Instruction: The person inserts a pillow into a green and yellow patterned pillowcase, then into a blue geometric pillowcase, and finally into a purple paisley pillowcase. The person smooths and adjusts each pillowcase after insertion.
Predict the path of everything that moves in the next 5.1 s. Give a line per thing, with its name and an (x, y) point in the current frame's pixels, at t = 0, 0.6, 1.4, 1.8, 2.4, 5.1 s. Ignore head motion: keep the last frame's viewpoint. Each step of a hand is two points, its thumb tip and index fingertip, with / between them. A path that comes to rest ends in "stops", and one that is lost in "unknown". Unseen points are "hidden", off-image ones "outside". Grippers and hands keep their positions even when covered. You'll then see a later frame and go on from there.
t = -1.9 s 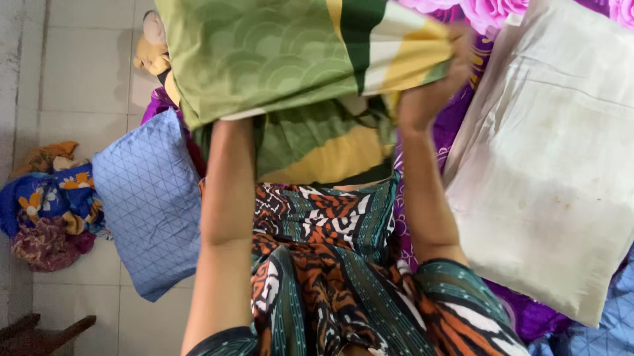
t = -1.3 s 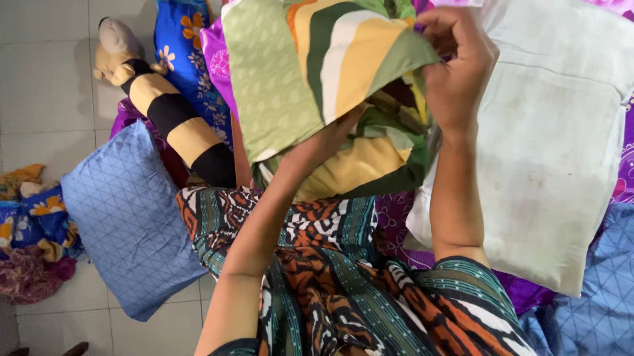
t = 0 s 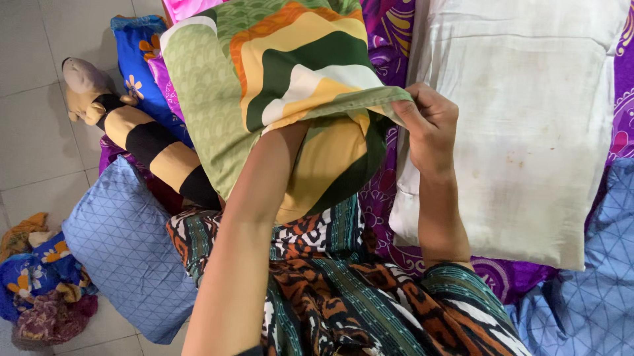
green and yellow patterned pillow: (282, 104) (278, 104) (272, 110) (269, 113) (272, 104) (517, 159)
left hand: (332, 94)/(330, 90) (321, 95)/(319, 85) (359, 59)/(353, 48) (360, 57)/(352, 41) (354, 162)/(355, 141) (361, 175)/(342, 132)
right hand: (396, 99)/(393, 108) (371, 127)/(379, 134) (346, 129)/(340, 108) (313, 178)/(313, 163) (336, 88)/(336, 77) outside

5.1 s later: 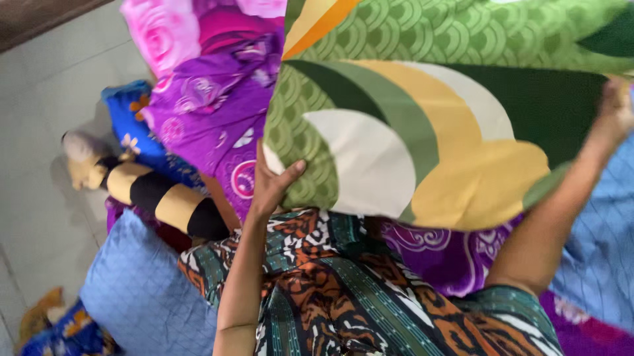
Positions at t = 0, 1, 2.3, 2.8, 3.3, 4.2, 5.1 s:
green and yellow patterned pillow: (436, 114) (470, 122) (434, 279) stops
blue geometric pillow: (599, 242) (599, 242) (599, 242) outside outside (345, 133) (336, 118)
left hand: (300, 167)/(276, 136) (337, 130)/(337, 129) (460, 250)/(477, 228) (396, 216)/(399, 205) (367, 180)/(375, 168) (210, 202)/(221, 188) (265, 186)/(257, 168)
right hand: (615, 83)/(608, 88) (561, 127)/(582, 126) outside outside (600, 119)/(620, 123) (396, 80)/(437, 52) (392, 89)/(390, 86)

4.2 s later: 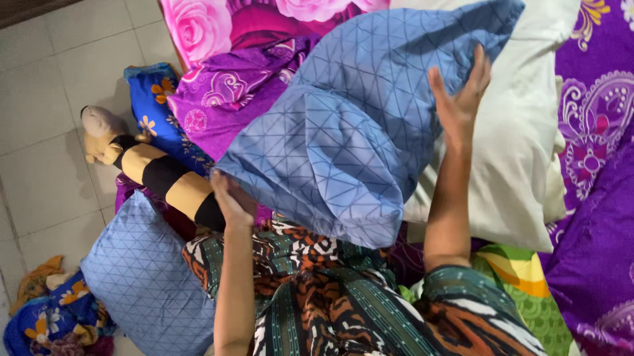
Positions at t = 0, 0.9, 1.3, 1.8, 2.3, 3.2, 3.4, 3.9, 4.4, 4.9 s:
blue geometric pillow: (362, 124) (354, 107) (292, 110) (295, 125) (304, 122) (290, 130) (294, 131) (310, 131) (309, 137) (318, 136)
left hand: (216, 169)/(229, 159) (274, 160)/(268, 142) (266, 155)/(238, 146) (261, 194)/(255, 189) (282, 233)/(282, 227) (244, 236)/(253, 231) (260, 230)/(269, 222) (277, 217)/(289, 205) (261, 229)/(277, 218) (277, 227)/(285, 224)
right hand: (424, 72)/(471, 50) (417, 86)/(415, 83) (322, 60)/(329, 39) (389, 187)/(387, 164) (399, 186)/(396, 178) (382, 213)/(375, 199) (378, 214)/(374, 208) (492, 194)/(490, 188) (273, 254)/(274, 242) (303, 295)/(297, 294)

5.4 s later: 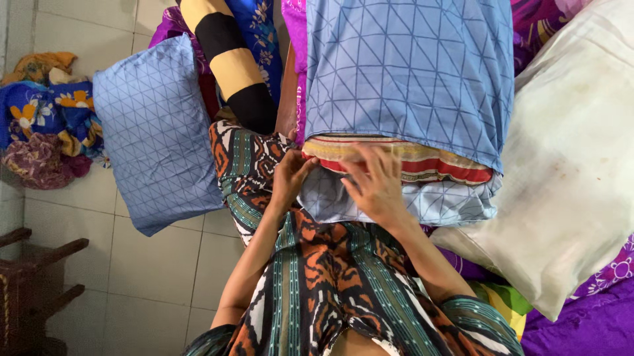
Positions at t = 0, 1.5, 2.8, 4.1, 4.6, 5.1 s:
blue geometric pillow: (406, 99) (401, 79) (413, 77) (416, 81) (417, 85) (419, 72)
left hand: (314, 159)/(310, 159) (398, 186)/(418, 177) (322, 125)/(317, 106) (357, 155)/(359, 149) (323, 134)/(322, 112) (342, 102)/(341, 94)
right hand: (345, 181)/(348, 161) (470, 187)/(476, 182) (525, 113)/(548, 76) (410, 180)/(433, 146) (360, 194)/(359, 185) (353, 121)/(351, 110)

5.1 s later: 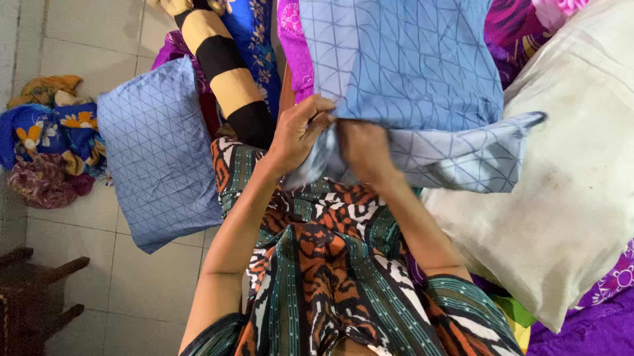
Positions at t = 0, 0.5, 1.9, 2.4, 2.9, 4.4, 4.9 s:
blue geometric pillow: (406, 84) (404, 74) (399, 84) (395, 79) (401, 75) (395, 72) (383, 72)
left hand: (330, 115)/(330, 107) (335, 132)/(333, 119) (406, 126)/(417, 114) (427, 124)/(446, 112) (431, 193)/(453, 179) (397, 124)/(407, 104) (413, 147)/(415, 141)
right hand: (345, 132)/(342, 121) (346, 95)/(349, 78) (448, 163)/(448, 158) (437, 136)/(439, 135) (468, 106)/(470, 106) (481, 160)/(464, 146) (481, 191)/(494, 154)

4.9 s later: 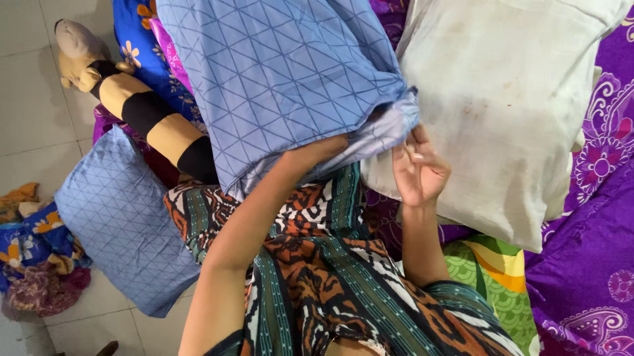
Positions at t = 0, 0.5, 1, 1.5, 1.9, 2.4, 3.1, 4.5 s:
blue geometric pillow: (287, 84) (281, 80) (285, 75) (286, 74) (294, 75) (303, 85) (283, 94) (290, 70)
left hand: (346, 138)/(347, 133) (398, 76)/(371, 51) (387, 138)/(373, 107) (380, 162)/(373, 140) (317, 157)/(321, 133) (248, 183)/(227, 176) (228, 164)/(225, 167) (249, 128)/(248, 119)
right hand: (416, 157)/(413, 119) (349, 137)/(350, 119) (365, 83)/(355, 69) (355, 54)/(355, 39) (345, 92)/(349, 80) (305, 176)/(286, 171) (235, 151)/(231, 142) (256, 47)/(255, 35)

